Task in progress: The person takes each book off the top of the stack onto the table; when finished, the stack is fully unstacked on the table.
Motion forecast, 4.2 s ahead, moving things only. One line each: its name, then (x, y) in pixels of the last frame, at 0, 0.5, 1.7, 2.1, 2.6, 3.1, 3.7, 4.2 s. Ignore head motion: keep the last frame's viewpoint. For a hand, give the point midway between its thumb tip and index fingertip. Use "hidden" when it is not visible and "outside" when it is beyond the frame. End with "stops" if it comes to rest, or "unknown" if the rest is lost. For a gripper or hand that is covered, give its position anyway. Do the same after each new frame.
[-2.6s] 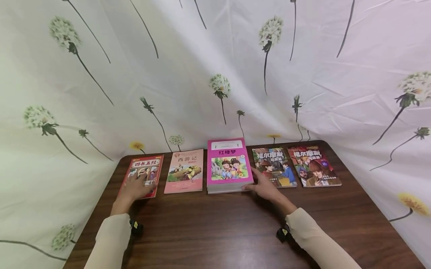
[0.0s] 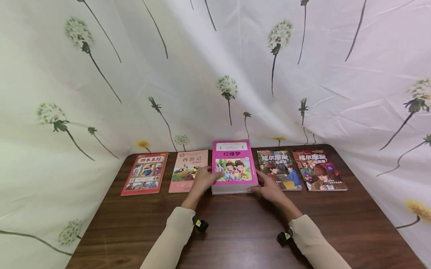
magenta book with two cartoon children (红楼梦): (234, 164) (229, 164) (217, 176) (213, 175) (196, 174) (176, 181) (151, 190) (129, 206)
left hand: (210, 171) (206, 170) (200, 166) (197, 165) (181, 162) (160, 167) (137, 178) (117, 191)

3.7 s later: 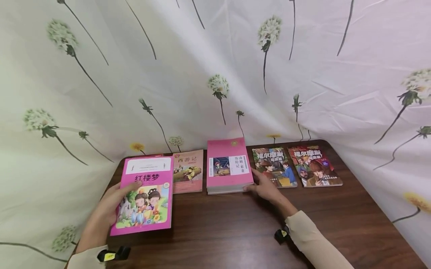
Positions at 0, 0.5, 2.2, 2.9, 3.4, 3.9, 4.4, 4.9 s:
magenta book with two cartoon children (红楼梦): (145, 194) (124, 210) (124, 238) (124, 237) (117, 240) stops
left hand: (131, 181) (111, 195) (122, 228) (130, 223) (163, 190) (190, 169) (196, 163) (202, 166)

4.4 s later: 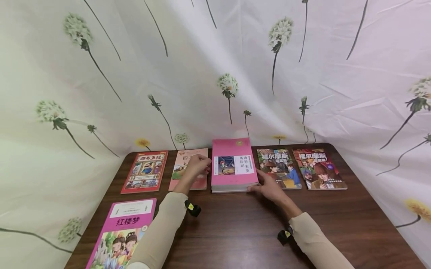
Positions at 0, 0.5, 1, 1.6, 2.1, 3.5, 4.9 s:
pink Tom Sawyer book: (233, 162) (233, 162) (234, 162) (229, 163) (224, 164) (212, 167) (184, 202)
left hand: (201, 161) (207, 165) (206, 165) (205, 164) (201, 160) (189, 153) (165, 184)

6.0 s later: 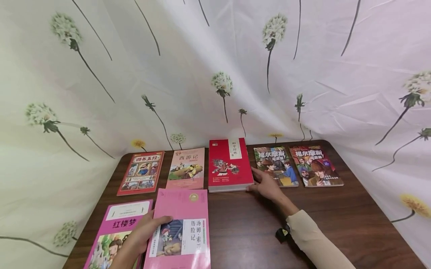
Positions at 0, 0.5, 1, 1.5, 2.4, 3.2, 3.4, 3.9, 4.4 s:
left hand: (162, 212) (156, 219) (185, 225) (184, 229) (196, 178) (204, 166) (204, 165) (202, 165) (207, 163)

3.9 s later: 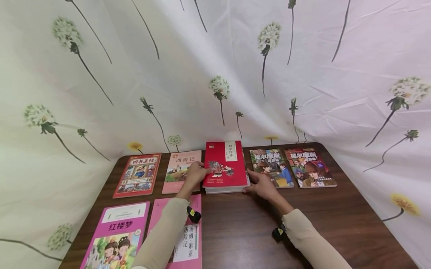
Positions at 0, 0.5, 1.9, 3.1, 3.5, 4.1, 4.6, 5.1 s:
red book with white title label (幼学琼林): (225, 164) (224, 165) (222, 175) (224, 190) (228, 201) (236, 222) (236, 233) (236, 233)
left hand: (199, 167) (204, 165) (199, 165) (199, 176) (204, 186) (212, 206) (214, 219) (211, 221)

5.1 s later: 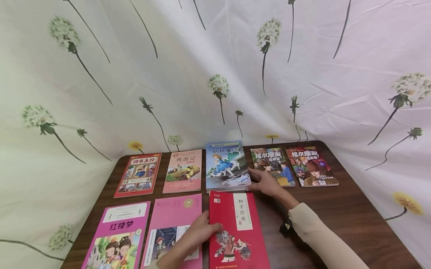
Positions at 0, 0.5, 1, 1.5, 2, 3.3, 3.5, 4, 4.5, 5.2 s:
blue fairy-tale book (格林童话): (227, 164) (227, 164) (227, 164) (227, 164) (227, 164) (227, 164) (227, 164) (230, 164) (234, 164) (244, 165)
left hand: (212, 220) (223, 234) (226, 235) (198, 186) (201, 182) stops
right hand: (238, 177) (238, 177) (238, 177) (238, 177) (238, 176) (235, 166) (235, 166) (237, 166) (238, 167) (252, 159)

